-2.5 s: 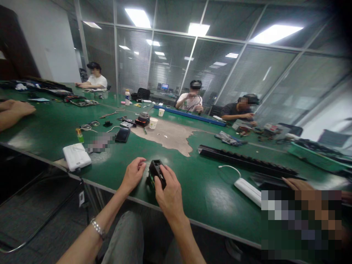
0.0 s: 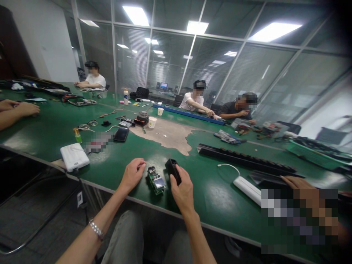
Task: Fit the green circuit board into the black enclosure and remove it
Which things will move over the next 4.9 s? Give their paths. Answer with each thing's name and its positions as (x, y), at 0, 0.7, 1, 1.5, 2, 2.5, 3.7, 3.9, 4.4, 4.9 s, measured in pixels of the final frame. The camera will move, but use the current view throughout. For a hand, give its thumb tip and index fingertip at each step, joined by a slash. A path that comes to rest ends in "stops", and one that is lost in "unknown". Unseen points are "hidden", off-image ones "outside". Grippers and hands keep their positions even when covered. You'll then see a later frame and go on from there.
black plastic enclosure: (173, 172) (154, 176) (153, 181) (152, 179) (170, 169) (172, 171) (153, 180) (153, 183) (155, 177) (156, 173)
right hand: (174, 175)/(176, 165) (156, 182)/(155, 167) (155, 189)/(154, 173) (154, 184)/(154, 170) (172, 171)/(174, 161) (171, 175)/(177, 163) (155, 188)/(153, 173) (153, 191)/(155, 173) (156, 181)/(155, 169) (158, 177)/(158, 165)

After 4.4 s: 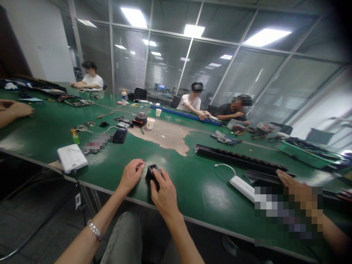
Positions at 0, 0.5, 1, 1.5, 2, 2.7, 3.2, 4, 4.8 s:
black plastic enclosure: (153, 177) (155, 174) (168, 171) (168, 173) (162, 172) (156, 180) (156, 174) (174, 174) (175, 171)
right hand: (155, 182)/(153, 169) (156, 177)/(156, 165) (171, 174)/(171, 164) (170, 178)/(172, 166) (164, 176)/(165, 164) (156, 186)/(161, 168) (156, 178)/(160, 165) (173, 176)/(178, 166) (175, 174)/(178, 165)

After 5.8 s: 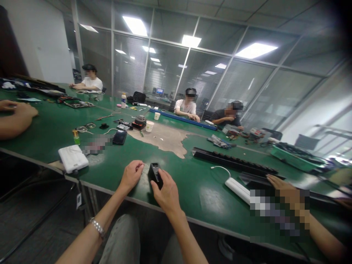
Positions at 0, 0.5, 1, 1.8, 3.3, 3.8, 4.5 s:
black plastic enclosure: (155, 176) (156, 175) (176, 168) (173, 172) (155, 174) (168, 163) (176, 173)
right hand: (155, 181)/(159, 169) (156, 179)/(158, 168) (179, 170)/(180, 163) (175, 176)/(177, 167) (157, 180)/(158, 167) (168, 167)/(172, 157) (175, 176)/(181, 166)

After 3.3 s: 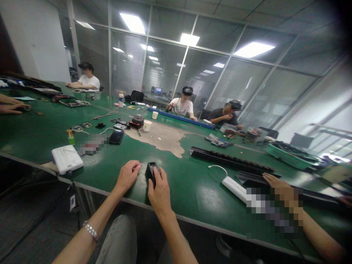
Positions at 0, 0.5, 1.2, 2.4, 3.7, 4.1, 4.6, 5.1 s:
black plastic enclosure: (151, 175) (164, 163) (173, 173) (157, 167) (156, 167) (171, 167) (170, 171) (170, 167)
right hand: (153, 180)/(154, 167) (164, 167)/(168, 157) (172, 176)/(178, 165) (157, 167)/(159, 161) (157, 168)/(159, 159) (172, 170)/(174, 162) (168, 174)/(176, 165) (172, 170)/(174, 163)

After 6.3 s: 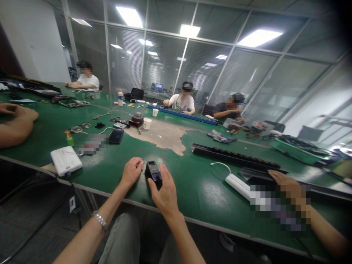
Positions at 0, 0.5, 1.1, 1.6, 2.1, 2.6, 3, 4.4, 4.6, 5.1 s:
black plastic enclosure: (153, 176) (158, 165) (170, 171) (170, 171) (154, 170) (151, 177) (151, 175) (158, 170) (153, 173) (151, 178)
right hand: (152, 180)/(160, 164) (161, 168)/(162, 158) (171, 172)/(177, 164) (171, 173)/(174, 165) (154, 172)/(155, 163) (152, 181)/(156, 168) (153, 179)/(154, 167) (161, 175)/(163, 164) (155, 177)/(156, 165) (151, 182)/(158, 167)

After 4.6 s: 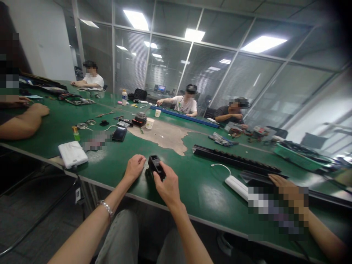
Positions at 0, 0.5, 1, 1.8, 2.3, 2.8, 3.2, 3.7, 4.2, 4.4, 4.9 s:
black plastic enclosure: (157, 168) (154, 173) (156, 165) (171, 168) (173, 165) (158, 168) (156, 173) stops
right hand: (158, 172)/(160, 161) (154, 177)/(161, 164) (159, 168)/(160, 159) (171, 172)/(176, 162) (175, 167)/(177, 160) (159, 170)/(160, 160) (156, 177)/(160, 166) (156, 178)/(164, 162) (159, 176)/(166, 162) (162, 175)/(165, 165) (160, 178)/(163, 165)

